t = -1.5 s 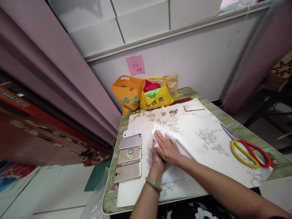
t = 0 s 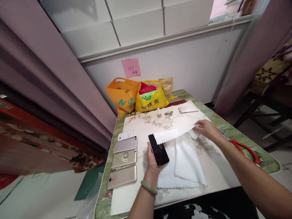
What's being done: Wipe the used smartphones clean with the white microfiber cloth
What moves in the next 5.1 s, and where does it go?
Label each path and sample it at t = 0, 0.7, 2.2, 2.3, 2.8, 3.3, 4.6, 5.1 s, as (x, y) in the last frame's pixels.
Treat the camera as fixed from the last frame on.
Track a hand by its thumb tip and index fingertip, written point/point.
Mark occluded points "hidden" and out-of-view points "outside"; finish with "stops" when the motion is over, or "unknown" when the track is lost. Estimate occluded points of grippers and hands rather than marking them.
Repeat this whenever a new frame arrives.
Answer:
white smartphone with black screen: (158, 151) (160, 153) hidden (159, 150) (161, 151) (160, 152) (163, 154) (161, 157)
white microfiber cloth: (181, 157) (178, 161) (173, 160) (173, 161) (174, 161) (176, 164) (179, 162) (172, 157)
right hand: (193, 127)/(195, 127) (172, 149)/(167, 140) (161, 161)/(160, 159) (161, 161)/(160, 159) (161, 155)/(161, 154) (160, 138)/(160, 138) (171, 135)/(171, 135) (160, 158)/(158, 158)

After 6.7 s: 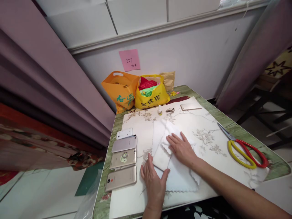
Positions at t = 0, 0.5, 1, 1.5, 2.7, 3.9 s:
white smartphone with black screen: (162, 156) (163, 156) (162, 157) (161, 158) (162, 158) (167, 148)
left hand: (164, 168)/(150, 155) (164, 168)/(152, 156) (163, 168)/(153, 155) (161, 168)/(150, 155) (161, 169)/(150, 155) (169, 158)/(161, 145)
right hand: (170, 147)/(164, 141) (170, 144)/(167, 137) (163, 148)/(158, 145) (158, 163)/(151, 162) (162, 165)/(155, 162) (176, 139)/(172, 134)

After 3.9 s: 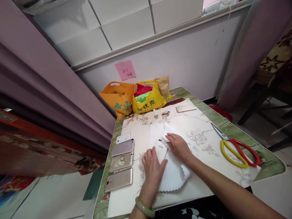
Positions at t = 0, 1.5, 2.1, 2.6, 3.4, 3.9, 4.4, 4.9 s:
white smartphone with black screen: (160, 150) (162, 144) (159, 146) (151, 136) (158, 136) (152, 135) (168, 143) (154, 137)
white microfiber cloth: (171, 159) (171, 160) (172, 158) (166, 154) (170, 155) (172, 163) (174, 164) (174, 166)
left hand: (162, 160)/(155, 148) (156, 138)/(160, 137) (155, 140)/(156, 137) (147, 131)/(148, 133) (164, 136)/(167, 145) (156, 133)/(161, 140) (158, 145)/(161, 141) (153, 132)/(154, 133)
right hand: (170, 141)/(166, 137) (171, 145)/(165, 141) (162, 130)/(159, 131) (163, 140)/(159, 141) (169, 128)/(166, 132) (164, 134)/(162, 136) (169, 129)/(168, 132) (162, 138)/(159, 138)

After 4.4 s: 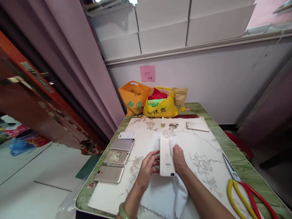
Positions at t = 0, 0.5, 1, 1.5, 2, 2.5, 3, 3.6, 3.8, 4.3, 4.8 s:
white smartphone with black screen: (167, 157) (154, 146) (156, 145) (163, 161) (158, 152) (151, 142) (156, 156) (160, 156) (162, 156) (151, 151) (153, 158)
left hand: (156, 156)/(160, 152) (155, 141)/(155, 141) (158, 142)/(158, 142) (163, 164)/(164, 161) (152, 157)/(152, 158) (152, 143)/(147, 138) (157, 155)/(157, 147) (155, 154)/(153, 156) (163, 166)/(161, 162) (148, 152)/(146, 148) (150, 152)/(150, 154)
right hand: (172, 142)/(170, 146) (162, 150)/(159, 149) (164, 149)/(159, 150) (167, 145)/(167, 148) (169, 145)/(168, 144) (161, 152)/(157, 149) (160, 154)/(158, 155) (170, 143)/(169, 144) (172, 142)/(170, 142) (166, 146)/(163, 148) (166, 146)/(165, 148)

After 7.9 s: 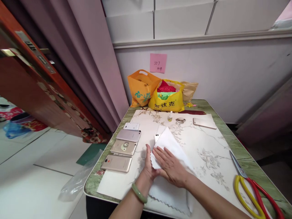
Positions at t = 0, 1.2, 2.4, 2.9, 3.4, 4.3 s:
white smartphone with black screen: (160, 152) (160, 157) (162, 153) (163, 153) (164, 155) (150, 151)
white microfiber cloth: (172, 170) (169, 172) (173, 170) (176, 172) (174, 173) (174, 161)
left hand: (152, 149)/(157, 147) (159, 150)/(162, 146) (152, 144)/(161, 145) (157, 145)/(163, 145) (160, 147)/(163, 144) (141, 143)/(148, 139)
right hand: (155, 173)/(152, 152) (160, 163)/(157, 157) (156, 157)/(156, 154) (166, 148)/(167, 149) (167, 136)/(169, 139) (221, 153)/(219, 156)

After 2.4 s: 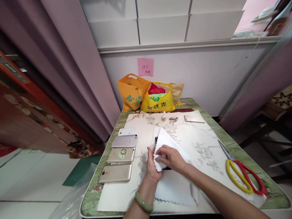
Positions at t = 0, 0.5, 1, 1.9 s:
white smartphone with black screen: (163, 153) (163, 153) (165, 155) (150, 153)
white microfiber cloth: (176, 167) (178, 169) (177, 170) (175, 159)
left hand: (152, 146)/(161, 146) (157, 147)/(162, 145) (160, 147)/(163, 144) (141, 147)/(147, 141)
right hand: (158, 158)/(157, 155) (166, 148)/(167, 148) (165, 136)/(167, 138) (214, 143)/(213, 146)

